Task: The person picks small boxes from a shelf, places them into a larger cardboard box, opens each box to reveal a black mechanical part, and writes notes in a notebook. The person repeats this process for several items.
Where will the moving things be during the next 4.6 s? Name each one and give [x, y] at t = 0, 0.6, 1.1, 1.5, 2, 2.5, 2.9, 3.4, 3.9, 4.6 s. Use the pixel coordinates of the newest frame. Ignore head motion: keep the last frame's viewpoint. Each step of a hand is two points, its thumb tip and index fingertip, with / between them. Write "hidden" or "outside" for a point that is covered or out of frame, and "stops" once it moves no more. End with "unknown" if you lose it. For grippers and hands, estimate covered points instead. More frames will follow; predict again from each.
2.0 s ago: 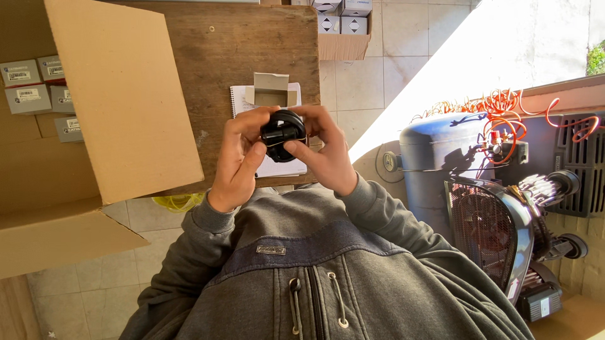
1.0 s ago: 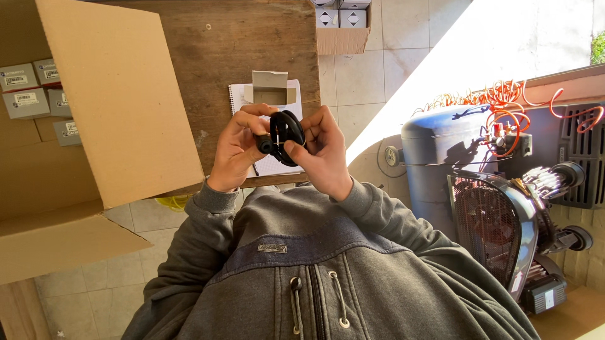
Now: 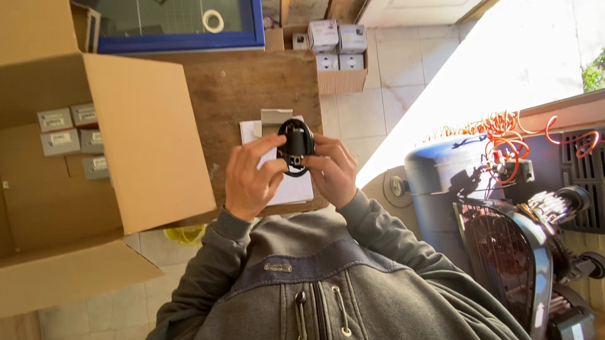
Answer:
black mechanical part with coiled cable: [295, 146] [291, 147] [303, 132] [277, 135] [278, 134] [285, 137] [285, 137] [285, 137] hidden hidden
small gray and red Catimoto box: [275, 121] [275, 121] [275, 121] [273, 126] [277, 126] [289, 129] [288, 129] [286, 128] [285, 135] [286, 134]
left hand: [280, 160]/[283, 165] [284, 155]/[274, 141] [269, 146]/[267, 136] [272, 151]/[267, 149] [271, 149]/[267, 147] [270, 145]/[271, 139] [278, 155]/[279, 142] [285, 162]/[289, 137] [286, 166]/[286, 145] [276, 154]/[271, 127]
right hand: [307, 154]/[301, 161] [301, 151]/[304, 139] [309, 142]/[314, 132] [284, 139]/[282, 131] [280, 141]/[283, 131] [299, 161]/[302, 159] [289, 170]/[291, 160] [295, 144]/[292, 133] [295, 153]/[290, 142] [290, 147]/[289, 137]

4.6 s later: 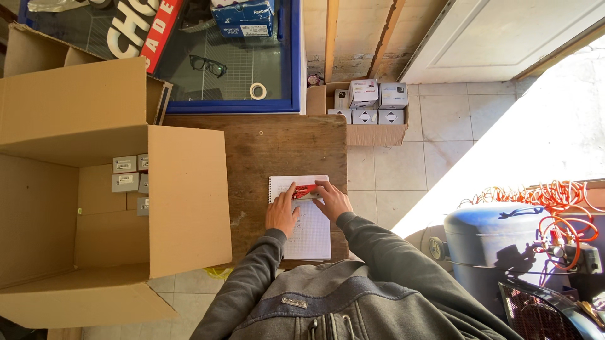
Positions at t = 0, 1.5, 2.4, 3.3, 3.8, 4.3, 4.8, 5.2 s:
small gray and red Catimoto box: [305, 192] [307, 200] [230, 287] [283, 262] [311, 211] [303, 204] stops
black pen: hidden [275, 246] [275, 246] [275, 246] [276, 238] [299, 254] [310, 241] [309, 247]
left hand: [297, 208]/[295, 182] [305, 210]/[297, 191] [247, 278]/[228, 255] [289, 276]/[282, 242] [281, 243]/[271, 244] [297, 266]/[292, 265] [278, 232]/[277, 235] [276, 243]/[273, 239]
right hand: [312, 201]/[312, 191] [314, 199]/[313, 191] [264, 290]/[283, 249] [302, 280]/[308, 241] [315, 225]/[331, 214] [301, 261]/[294, 246] [306, 238]/[305, 232] [302, 243]/[304, 240]

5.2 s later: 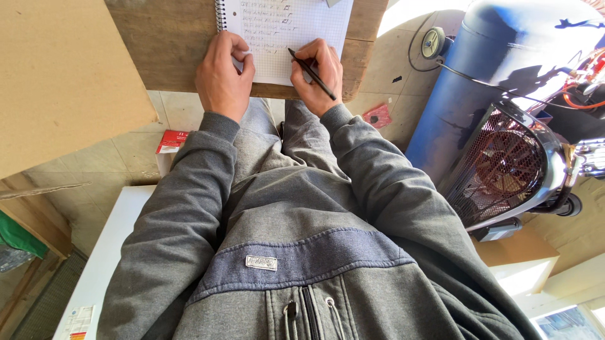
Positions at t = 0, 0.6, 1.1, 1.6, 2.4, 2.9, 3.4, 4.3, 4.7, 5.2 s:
small gray and red Catimoto box: [333, 3] [333, 3] [333, 3] [333, 3] [333, 3] [333, 3] outside [291, 95] outside outside
black pen: [312, 75] [311, 75] [313, 78] [309, 75] [308, 75] [307, 69] [262, 19] [249, 40] [242, 51] [242, 51]
left hand: [246, 58]/[242, 52] [246, 58]/[245, 55] [247, 59]/[249, 54] [247, 57]/[246, 55] [246, 58]/[245, 56] [250, 57]/[247, 53] [269, 56]/[275, 42] [278, 68]/outside [187, 218]/outside outside
right hand: [297, 65]/[302, 60] [298, 62]/[302, 62] [301, 67]/[305, 65] [296, 62]/[303, 64] [295, 62]/[302, 64] [299, 58]/[300, 49] outside [324, 77]/[320, 28] [250, 208]/[233, 177] outside

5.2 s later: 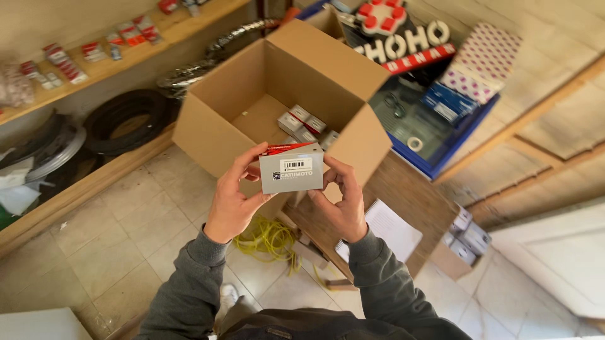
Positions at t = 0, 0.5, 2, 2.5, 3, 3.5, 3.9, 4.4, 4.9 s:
small gray and red Catimoto box: [291, 169] [115, 123] outside outside outside outside outside outside hidden
left hand: [280, 191]/[263, 146] [130, 151]/[113, 114] outside outside outside outside outside [61, 12]/[61, 15] [85, 152]/[87, 153]
right hand: [310, 191]/[329, 156] [143, 143]/[151, 130] outside outside outside outside outside [55, 13]/[61, 26] [35, 137]/[55, 146]

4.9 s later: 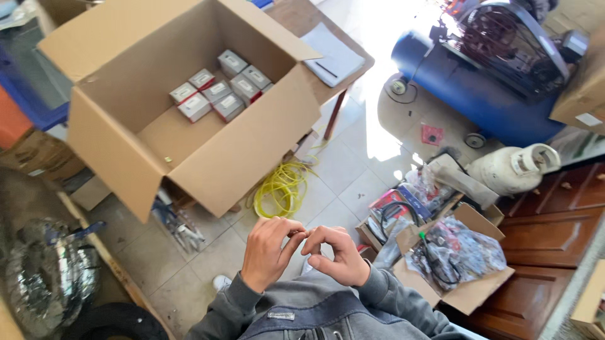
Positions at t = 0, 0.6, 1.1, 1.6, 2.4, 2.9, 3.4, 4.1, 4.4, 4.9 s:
left hand: [303, 232]/[301, 234] [382, 156]/[376, 163] [368, 74]/[361, 82] [349, 76]/[345, 89] [321, 212]/[316, 212] [323, 236]/[321, 237] [319, 220]/[315, 219] [220, 118]/[220, 112] [216, 126]/[213, 121] [232, 123]/[230, 121]
right hand: [309, 258]/[306, 253] [394, 157]/[391, 159] [399, 56]/[397, 63] [347, 39]/[344, 38] [367, 140]/[368, 141] [371, 181]/[371, 179] [357, 176]/[355, 178] [299, 88]/[294, 85] [278, 93]/[275, 92] [261, 102]/[259, 99]

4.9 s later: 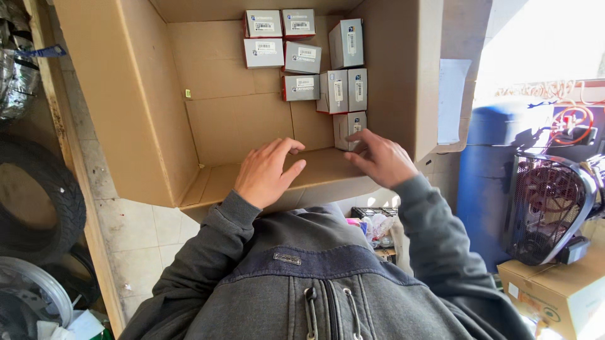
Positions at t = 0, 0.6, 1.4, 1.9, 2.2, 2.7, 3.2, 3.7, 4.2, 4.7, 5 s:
small gray and red Catimoto box: [301, 88] [297, 91] [290, 116] [397, 150] [480, 164] [481, 204] [506, 244] [593, 222] outside outside outside
left hand: [302, 163]/[301, 150] [286, 147]/[276, 134] [290, 142]/[276, 124] [377, 174]/[377, 112] [446, 183]/[477, 131] [449, 215]/[480, 181] [461, 240]/[500, 222] [561, 233]/[600, 193] outside outside outside
right hand: [348, 156]/[350, 141] [304, 116]/[304, 85] [308, 123]/[300, 100] [404, 172]/[427, 112] [473, 188]/[519, 136] [483, 216]/[519, 178] [508, 263]/[537, 226] [590, 238]/outside outside outside outside

